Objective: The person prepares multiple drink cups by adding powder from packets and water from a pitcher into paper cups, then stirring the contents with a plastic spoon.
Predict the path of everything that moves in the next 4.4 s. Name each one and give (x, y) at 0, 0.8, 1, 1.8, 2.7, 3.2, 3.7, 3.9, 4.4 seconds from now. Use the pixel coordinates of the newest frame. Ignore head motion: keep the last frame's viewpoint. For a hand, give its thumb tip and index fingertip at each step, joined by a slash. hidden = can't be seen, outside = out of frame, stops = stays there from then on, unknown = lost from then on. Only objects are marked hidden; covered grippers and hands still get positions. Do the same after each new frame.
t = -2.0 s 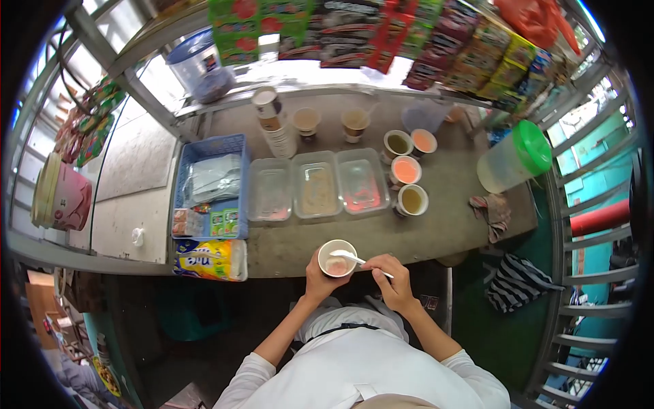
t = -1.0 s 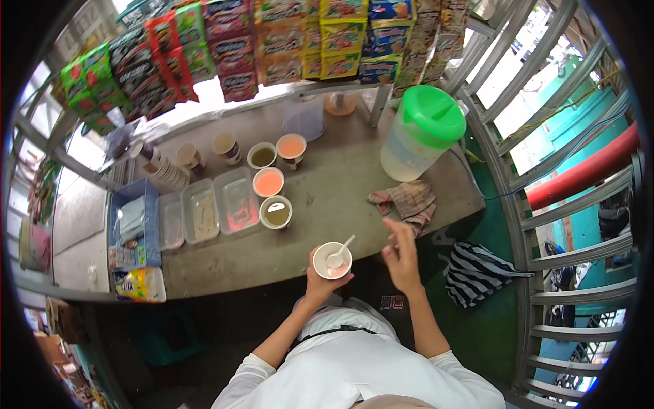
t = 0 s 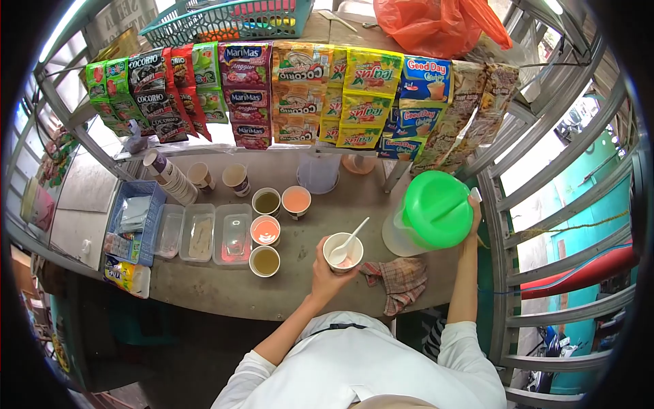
white paper cup: (342, 252) (339, 260) (338, 262) (327, 268) (326, 270) (327, 269) (328, 269) (331, 266) (344, 257)
white plastic spoon: (347, 242) (340, 250) (336, 251) (325, 256) (323, 258) (325, 258) (326, 257) (330, 254) (343, 244)
clear pitcher with green lid: (429, 215) (403, 231) (397, 234) (379, 243) (374, 245) (377, 245) (379, 243) (385, 242) (407, 234)
left hand: (358, 267)/(330, 237) (353, 274)/(327, 245) (351, 275)/(325, 246) (342, 280)/(315, 254) (340, 281)/(314, 256) (343, 279)/(315, 254) (344, 279)/(316, 254) (347, 277)/(319, 251) (359, 270)/(331, 241)
right hand: (470, 196)/(457, 191) (437, 213)/(425, 191) (428, 217)/(419, 193) (402, 229)/(396, 200) (395, 231)/(390, 201) (401, 229)/(395, 200) (404, 228)/(396, 200) (411, 227)/(405, 198) (443, 218)/(433, 195)

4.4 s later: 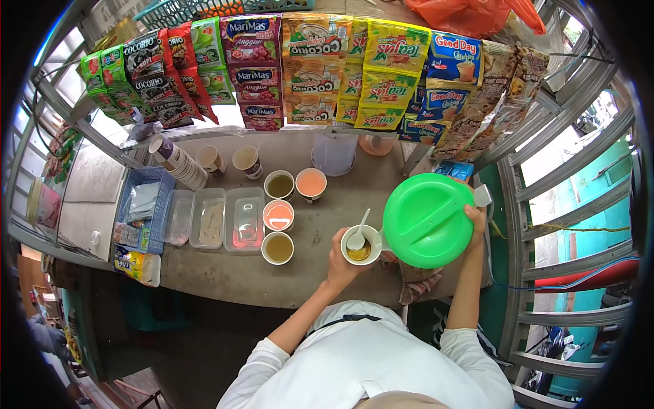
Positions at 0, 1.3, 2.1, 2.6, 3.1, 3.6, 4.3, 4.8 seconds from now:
white paper cup: (361, 245) (344, 269) (343, 266) (346, 268) stops
white plastic spoon: (360, 231) (351, 268) (351, 270) (353, 265) (353, 274) stops
clear pitcher with green lid: (427, 223) (454, 201) stops
left hand: (376, 259)/(348, 228) (354, 286)/(339, 250) (352, 282)/(337, 248) (354, 284)/(340, 249) stops
right hand: (467, 209)/(456, 183) (362, 272)/(360, 266) (365, 279)/(360, 276) (362, 280)/(360, 274) (362, 282)/(360, 277) stops

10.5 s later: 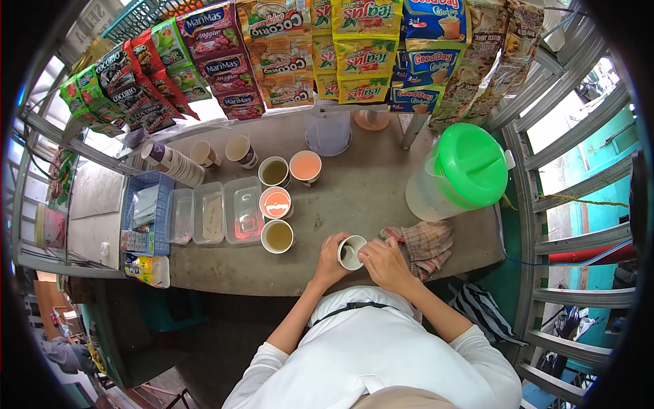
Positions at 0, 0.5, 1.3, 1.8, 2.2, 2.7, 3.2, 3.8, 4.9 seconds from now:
white paper cup: (353, 253) (353, 253) (353, 252) (352, 250) (352, 250) (336, 250) (332, 250) (336, 253) (357, 252)
white plastic spoon: (355, 251) (355, 250) (354, 252) (354, 248) (353, 248) (345, 245) (340, 253) (345, 251) (358, 251)
right hand: (361, 257)/(364, 257) (360, 257)/(362, 255) (360, 256)/(362, 254) (359, 260)/(362, 257) (358, 261)/(361, 258) (354, 270)/(354, 266) (354, 277)/(354, 271) (356, 274)/(358, 268) (363, 256)/(367, 255)

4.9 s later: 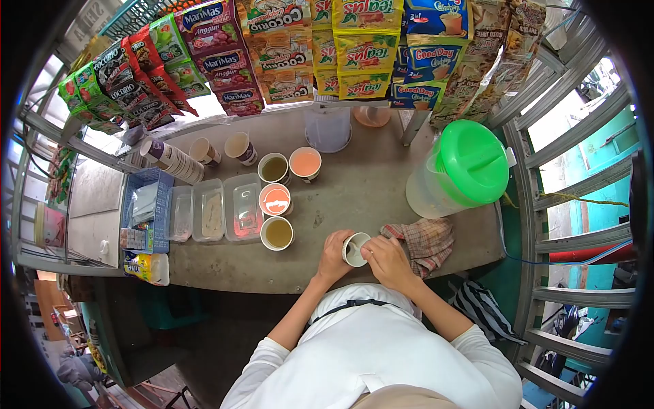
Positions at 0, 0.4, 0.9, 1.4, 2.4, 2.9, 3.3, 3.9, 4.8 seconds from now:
white paper cup: (357, 249) (356, 249) (357, 248) (357, 247) (357, 248) (356, 248) (356, 248) (341, 249) (344, 252)
white plastic spoon: (358, 248) (358, 249) (359, 246) (360, 243) (359, 244) (359, 244) (359, 244) (345, 248) (348, 249)
right hand: (364, 253)/(367, 252) (365, 251)/(368, 251) (367, 251)/(369, 250) (368, 248)/(370, 247) (366, 249)/(369, 250) (366, 249)/(369, 249) (367, 250)/(368, 250) (361, 267)/(360, 265) (361, 259)/(363, 258)

